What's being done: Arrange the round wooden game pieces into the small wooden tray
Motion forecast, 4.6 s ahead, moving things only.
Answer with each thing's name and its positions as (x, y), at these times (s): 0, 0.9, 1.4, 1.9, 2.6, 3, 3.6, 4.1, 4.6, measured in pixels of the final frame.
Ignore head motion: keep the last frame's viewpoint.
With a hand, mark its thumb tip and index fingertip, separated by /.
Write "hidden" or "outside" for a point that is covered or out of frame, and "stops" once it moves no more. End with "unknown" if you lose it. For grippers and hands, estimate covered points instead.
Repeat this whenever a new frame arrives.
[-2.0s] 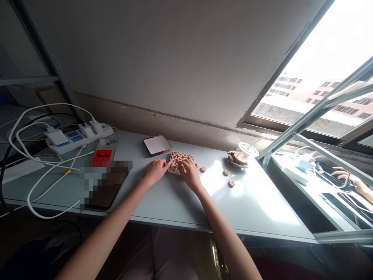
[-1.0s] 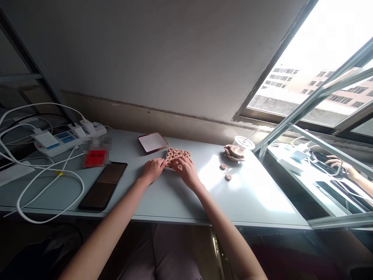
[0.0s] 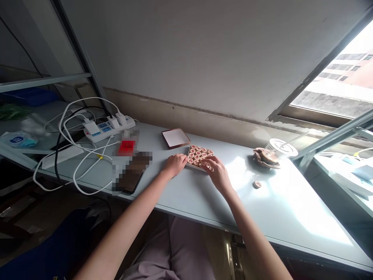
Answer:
round wooden game piece: (257, 184) (257, 185) (210, 167) stops
left hand: (188, 158)/(186, 163) (188, 158)/(185, 163) (172, 168)/(170, 158) (111, 179)/(97, 166) (118, 163)/(118, 152) stops
right hand: (203, 164)/(201, 162) (255, 183)/(257, 181) (211, 167)/(212, 166) (167, 165)/(163, 160) (145, 161)/(139, 161) (147, 160)/(142, 158) (155, 153)/(150, 148) (157, 155)/(150, 152) (148, 161)/(141, 158)

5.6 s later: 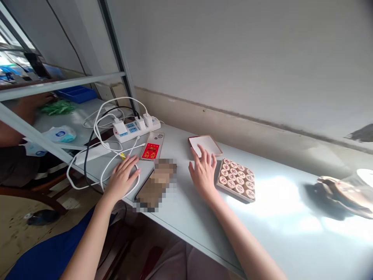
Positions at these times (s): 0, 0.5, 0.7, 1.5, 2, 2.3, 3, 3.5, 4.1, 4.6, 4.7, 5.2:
printed cardboard box lid: (206, 145) (216, 166) (239, 183) (234, 175) (235, 176) (236, 177) (233, 177) (234, 177) (233, 177) (233, 177) (233, 177) (242, 177)
left hand: (140, 170)/(141, 158) (154, 173)/(155, 156) (226, 185)/(220, 160) (227, 166)/(224, 158) (227, 165)/(222, 158) (228, 163)/(222, 158) (157, 195)/(162, 179) (151, 198)/(155, 181) (159, 200)/(162, 182) (165, 197)/(168, 180) (187, 193)/(186, 174) (236, 168)/(227, 157)
right hand: (195, 164)/(191, 152) (259, 169)/(245, 166) (277, 179)/(263, 175) (252, 168)/(251, 163) (253, 170)/(249, 163) (254, 170)/(249, 163) (255, 169)/(249, 164) (253, 169)/(248, 164) (253, 170)/(246, 165) (254, 169)/(247, 165) (257, 169)/(250, 164) (265, 180)/(261, 168)

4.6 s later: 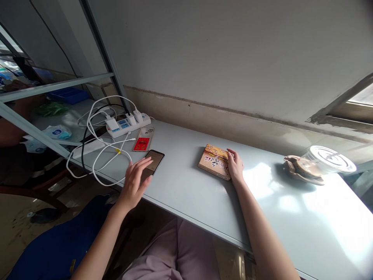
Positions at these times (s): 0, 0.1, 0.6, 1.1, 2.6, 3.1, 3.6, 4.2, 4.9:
printed cardboard box lid: (215, 162) (215, 161) (220, 160) (206, 138) (189, 138) stops
black smartphone: (149, 166) (149, 166) (149, 166) (149, 166) (149, 166) (149, 166) (146, 170) (140, 158) (139, 160)
left hand: (151, 176)/(153, 162) (168, 171)/(168, 157) (214, 152)/(208, 144) (205, 141)/(218, 133) (176, 159)/(181, 150) (147, 162)/(150, 152) (149, 182)/(131, 162) (141, 168)/(130, 153) (205, 150)/(210, 146)
right hand: (230, 152)/(226, 150) (232, 152)/(228, 149) (235, 159)/(236, 151) (247, 160)/(250, 149) (234, 158)/(230, 154) (232, 159)/(229, 155) (233, 159)/(231, 154) (230, 155)/(229, 155) (234, 161)/(231, 160)

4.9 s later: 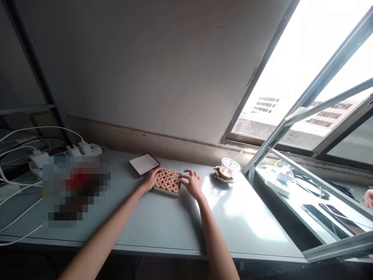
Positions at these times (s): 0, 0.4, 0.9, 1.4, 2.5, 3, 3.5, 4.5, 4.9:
round wooden game piece: (180, 178) (186, 178) (189, 177) (192, 176) hidden hidden hidden hidden hidden
round wooden game piece: hidden hidden (180, 183) (192, 183) hidden hidden hidden hidden hidden
right hand: (181, 178)/(179, 177) (186, 178)/(187, 179) (177, 184)/(178, 183) (193, 184)/(197, 185) (189, 182)/(183, 177) (179, 172)/(179, 171) (179, 180)/(175, 173) (171, 187)/(167, 183) (173, 190)/(168, 185)

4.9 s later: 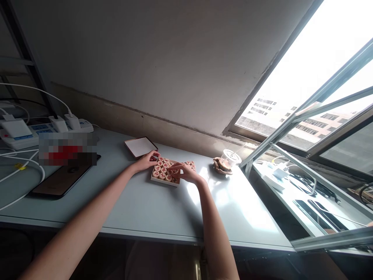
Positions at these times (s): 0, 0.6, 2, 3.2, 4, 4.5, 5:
black smartphone: (66, 175) (66, 175) (66, 175) (67, 169) (71, 172) (88, 196) (87, 196)
round wooden game piece: (170, 170) (189, 167) hidden hidden hidden hidden hidden
left hand: (159, 162)/(160, 156) (158, 163)/(160, 157) (132, 167)/(139, 157) (61, 184)/(65, 170) (74, 182)/(45, 165) (88, 212)/(61, 192) (73, 171)/(67, 178)
right hand: (172, 176)/(166, 171) (189, 172)/(186, 168) (178, 159)/(176, 157) (188, 163)/(186, 158) (154, 163)/(148, 158) (117, 173)/(110, 168) (129, 174)/(115, 168)

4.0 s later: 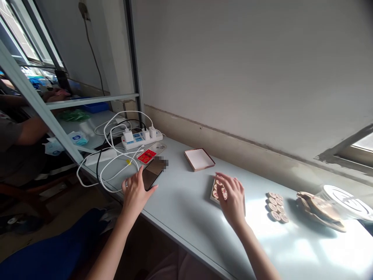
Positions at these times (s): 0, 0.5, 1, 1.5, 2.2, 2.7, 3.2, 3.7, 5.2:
black smartphone: (153, 173) (163, 198) (162, 198) (162, 198) (162, 198) (162, 198) (162, 198) (161, 200) (154, 176)
left hand: (154, 182)/(142, 166) (164, 213)/(151, 191) (154, 173)/(151, 177) (154, 173)/(151, 179) (154, 174)/(151, 179) (154, 174)/(151, 178) (153, 172)/(151, 176) (162, 220)/(139, 195) (215, 175)/(219, 173)
right hand: (220, 184)/(214, 177) (185, 185)/(179, 178) (191, 186)/(181, 178) (181, 187)/(175, 181) (177, 188)/(174, 177) (175, 190)/(176, 174) (175, 190)/(174, 177) (227, 176)/(218, 169) (229, 192)/(223, 185)

